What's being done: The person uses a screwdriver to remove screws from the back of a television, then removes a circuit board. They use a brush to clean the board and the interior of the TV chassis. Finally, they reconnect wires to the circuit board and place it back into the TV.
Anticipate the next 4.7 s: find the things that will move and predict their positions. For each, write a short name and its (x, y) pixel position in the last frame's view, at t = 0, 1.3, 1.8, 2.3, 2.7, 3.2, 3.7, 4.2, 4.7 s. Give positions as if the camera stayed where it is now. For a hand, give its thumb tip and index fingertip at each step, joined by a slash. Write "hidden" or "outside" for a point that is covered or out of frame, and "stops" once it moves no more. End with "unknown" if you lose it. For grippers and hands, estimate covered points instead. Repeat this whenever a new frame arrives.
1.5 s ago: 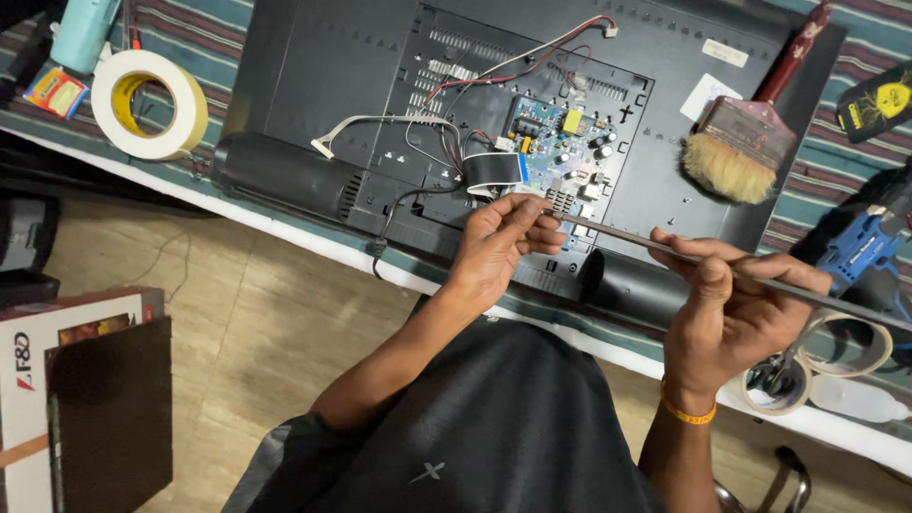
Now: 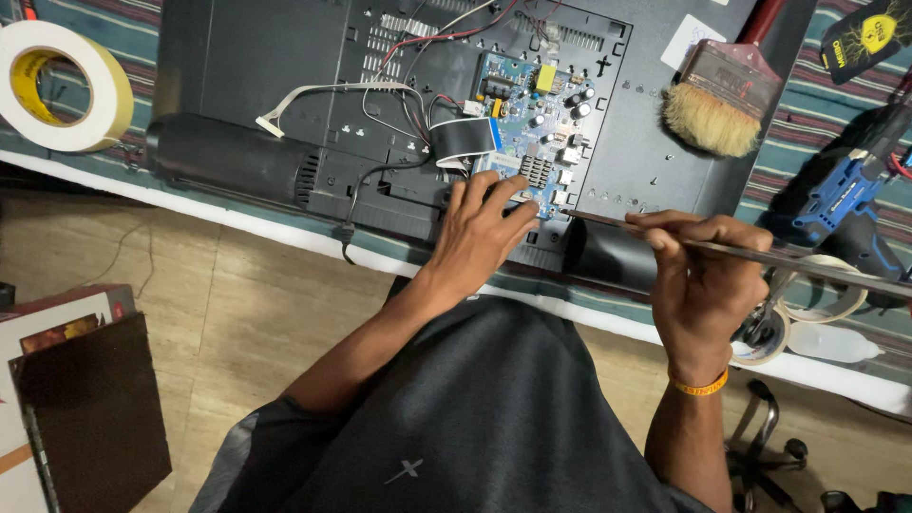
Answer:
long red-handled screwdriver: (770, 259) (769, 222) (748, 216) (755, 237) (776, 217) (897, 327) (843, 287) (788, 201) (777, 187)
left hand: (535, 228)/(534, 207) (531, 225)/(533, 202) (512, 233)/(537, 209) (524, 226)/(540, 207) (530, 209)/(540, 188) (645, 181)/(645, 175) (614, 169)/(611, 158) (519, 121)/(537, 122) (523, 116)/(543, 116)
right hand: (658, 227)/(688, 236) (613, 197)/(640, 192) (605, 208)/(606, 196) (603, 202)/(609, 197) (596, 201)/(599, 195) (876, 290)/(882, 300) (858, 282)/(858, 280) (771, 177)/(775, 183) (750, 164)/(764, 171)

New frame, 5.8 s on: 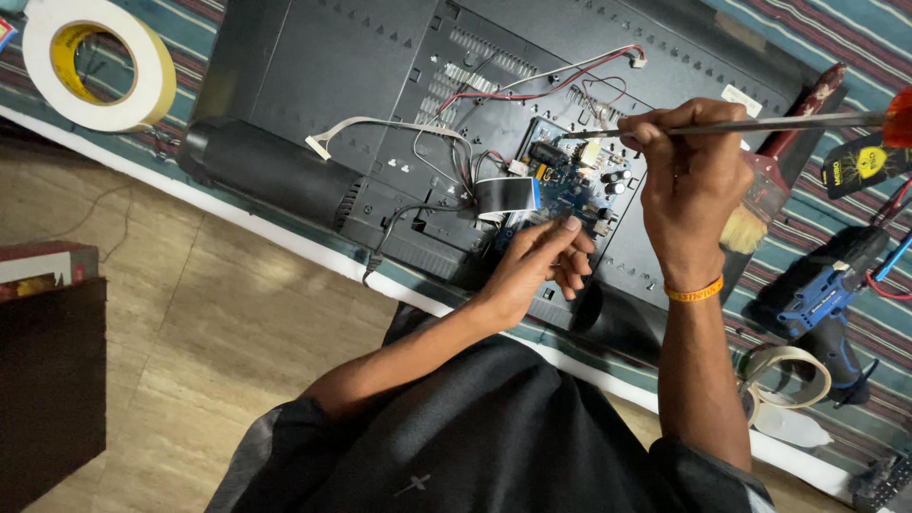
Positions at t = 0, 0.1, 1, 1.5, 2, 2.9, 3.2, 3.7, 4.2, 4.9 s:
long red-handled screwdriver: (762, 124) (757, 120) (746, 64) (742, 56) (695, 61) (823, 121) outside (832, 289) (805, 310) (823, 226)
left hand: (568, 222)/(585, 250) (570, 223)/(585, 253) (577, 238)/(589, 266) (564, 233)/(574, 257) (612, 295)/(617, 282) (636, 264)/(660, 263) (603, 203)/(612, 201) (575, 178)/(586, 181) (581, 184)/(580, 201) (618, 231)/(623, 263)
right hand: (650, 114)/(673, 124) (648, 116)/(673, 122) (640, 74)/(656, 71) (652, 84)/(662, 60) (621, 79)/(638, 75) (758, 111)/(764, 102) outside/(910, 269) (830, 268)/(819, 276) (772, 274)/(796, 286) (755, 190)/(782, 205)

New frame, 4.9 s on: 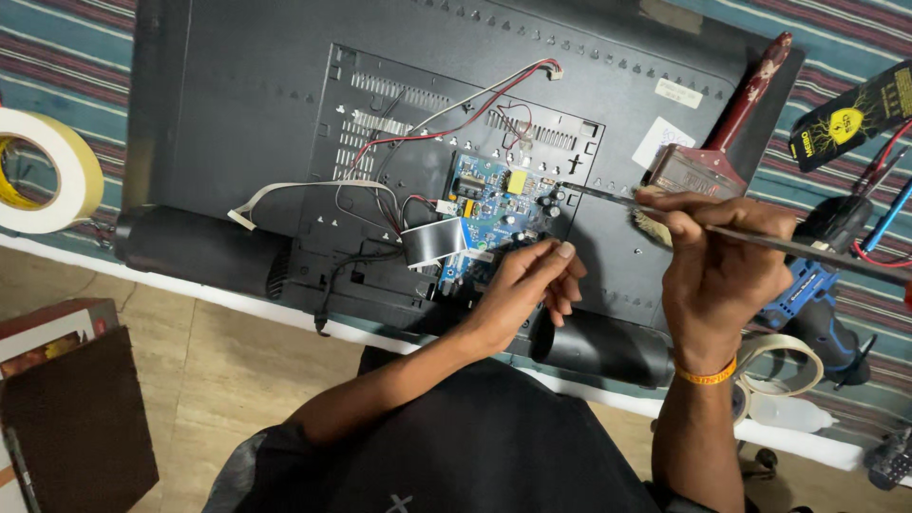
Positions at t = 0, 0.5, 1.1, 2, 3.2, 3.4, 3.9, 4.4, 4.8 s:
long red-handled screwdriver: (755, 239) (765, 212) (778, 188) (746, 203) (640, 449) (624, 464) (595, 394) (566, 341) (512, 352)
black flat ribbon cable with blue tip: (435, 241) (435, 241) (435, 241) (435, 241) (435, 241) (435, 241) (435, 241) (435, 241) (440, 203)
left hand: (565, 248)/(578, 276) (600, 284)/(596, 282) (613, 263)/(643, 240) (545, 311)/(546, 302) (428, 290)/(450, 283) (426, 284)/(447, 278) (426, 284)/(451, 295) (437, 290)/(430, 271) (504, 248)/(512, 227)
right hand: (683, 204)/(711, 219) (649, 180)/(671, 160) (641, 159)/(654, 162) (639, 162)/(637, 167) (611, 358)/(634, 362) (585, 365)/(611, 370) (565, 297)/(587, 314) (503, 261)/(540, 283) (473, 281)/(486, 270)

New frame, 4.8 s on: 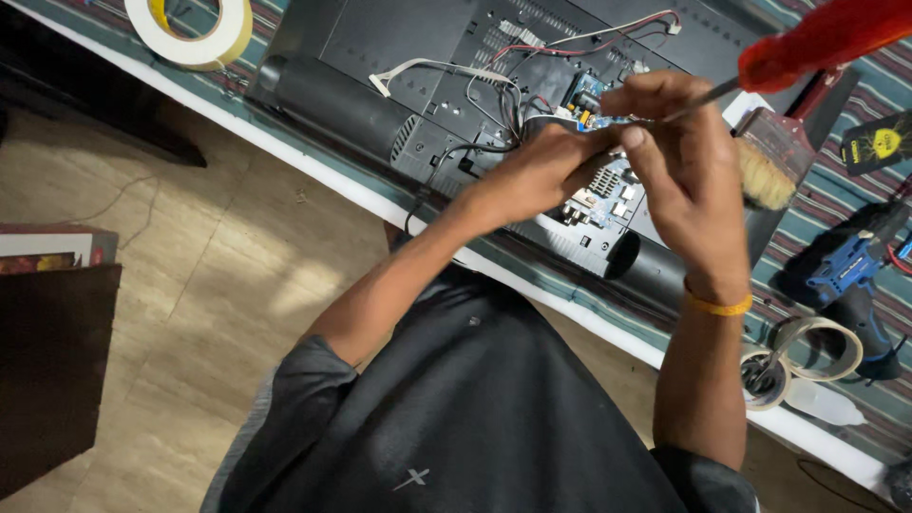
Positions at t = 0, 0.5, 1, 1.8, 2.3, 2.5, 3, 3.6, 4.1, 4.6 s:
long red-handled screwdriver: (741, 81) (735, 82) (717, 79) (818, 223) (798, 209) stops
black flat ribbon cable with blue tip: (549, 125) (550, 127) (547, 128) (543, 129) (530, 178) (544, 148) (547, 146) (551, 171) (566, 145) (562, 155)
red and black wire with white plug: (581, 51) (581, 51) (581, 51) (581, 51) (581, 51) (581, 51) (581, 51) (581, 51) (568, 59) (557, 74)
left hand: (605, 167)/(617, 148) (599, 170)/(600, 149) (602, 160)/(589, 160) (535, 149)/(558, 116) (514, 197)/(540, 156) (523, 172)/(549, 130) (533, 168)/(573, 123) (512, 119)/(527, 106) (491, 139)/(508, 115) (505, 121)/(507, 111)
right hand: (627, 127)/(637, 123) (627, 129)/(631, 106) (624, 127)/(622, 119) (804, 252)/(804, 243) (763, 225)/(771, 209) (600, 191)/(611, 168) (558, 167)/(574, 145) (572, 179)/(578, 173) (603, 138)/(608, 137) (591, 157)/(594, 148)

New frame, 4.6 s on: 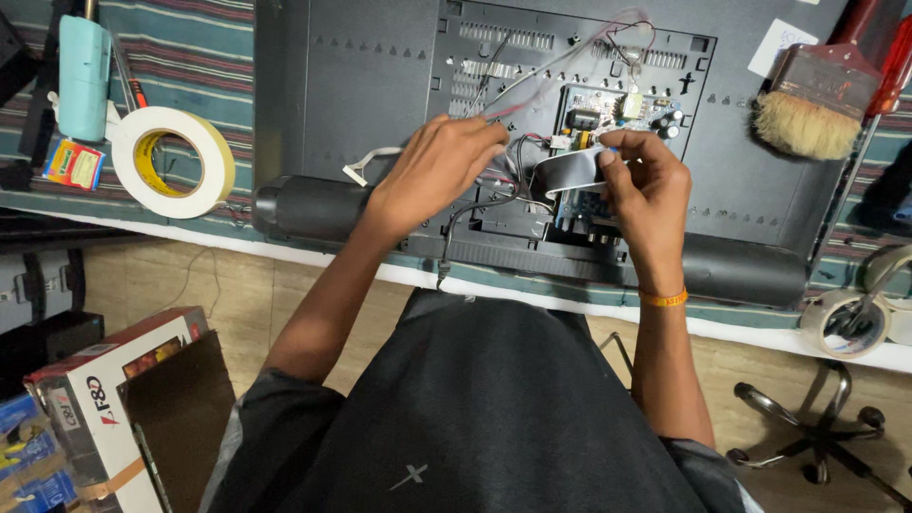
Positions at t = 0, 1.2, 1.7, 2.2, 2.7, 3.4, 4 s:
grey cable with white connector: (382, 151) (472, 169) (617, 298) (588, 307) (577, 289) (614, 213) (615, 206)
red and black wire with white plug: (542, 88) (537, 105) (531, 90) (525, 98) stops
left hand: (502, 151)/(500, 138) (458, 138)/(450, 125) (449, 138)/(443, 125) (533, 225)/(536, 208) (568, 202)/(584, 185) (545, 205)/(547, 193) (533, 196)/(527, 142)
right hand: (605, 155)/(606, 143) (498, 181)/(503, 147) (593, 247)/(594, 231) (575, 344)/(583, 272) (548, 373)/(534, 342) (623, 232)/(628, 223) (617, 224)/(617, 211)

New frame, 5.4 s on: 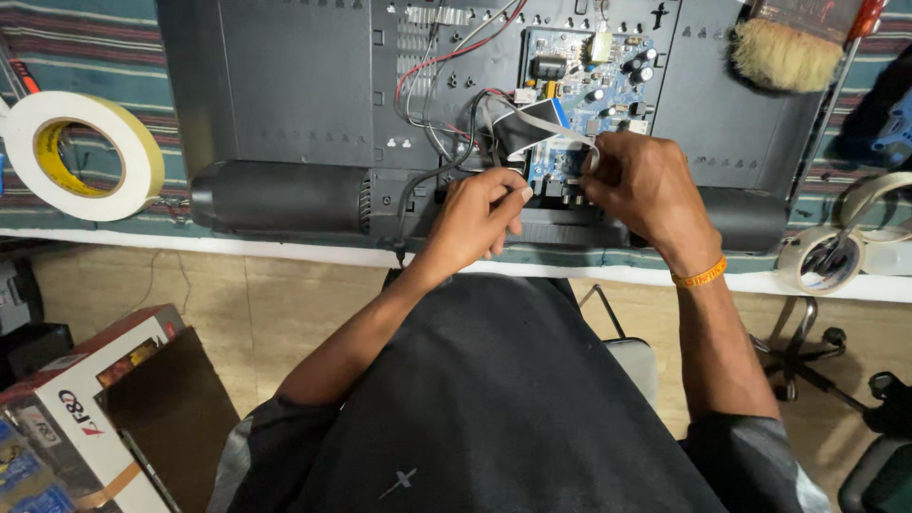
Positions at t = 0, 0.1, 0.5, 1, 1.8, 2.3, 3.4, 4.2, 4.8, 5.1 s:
grey cable with white connector: (556, 130) (552, 135) (558, 122) (562, 137) (578, 134) (496, 91) stops
right hand: (591, 179)/(601, 169) (587, 178)/(596, 166) (580, 181)/(594, 171) (589, 178)/(591, 158) (583, 186)/(599, 175) (617, 104)/(627, 103) outside (653, 21)/(655, 17) (671, 9)/(664, 8) (645, 24)/(649, 20)

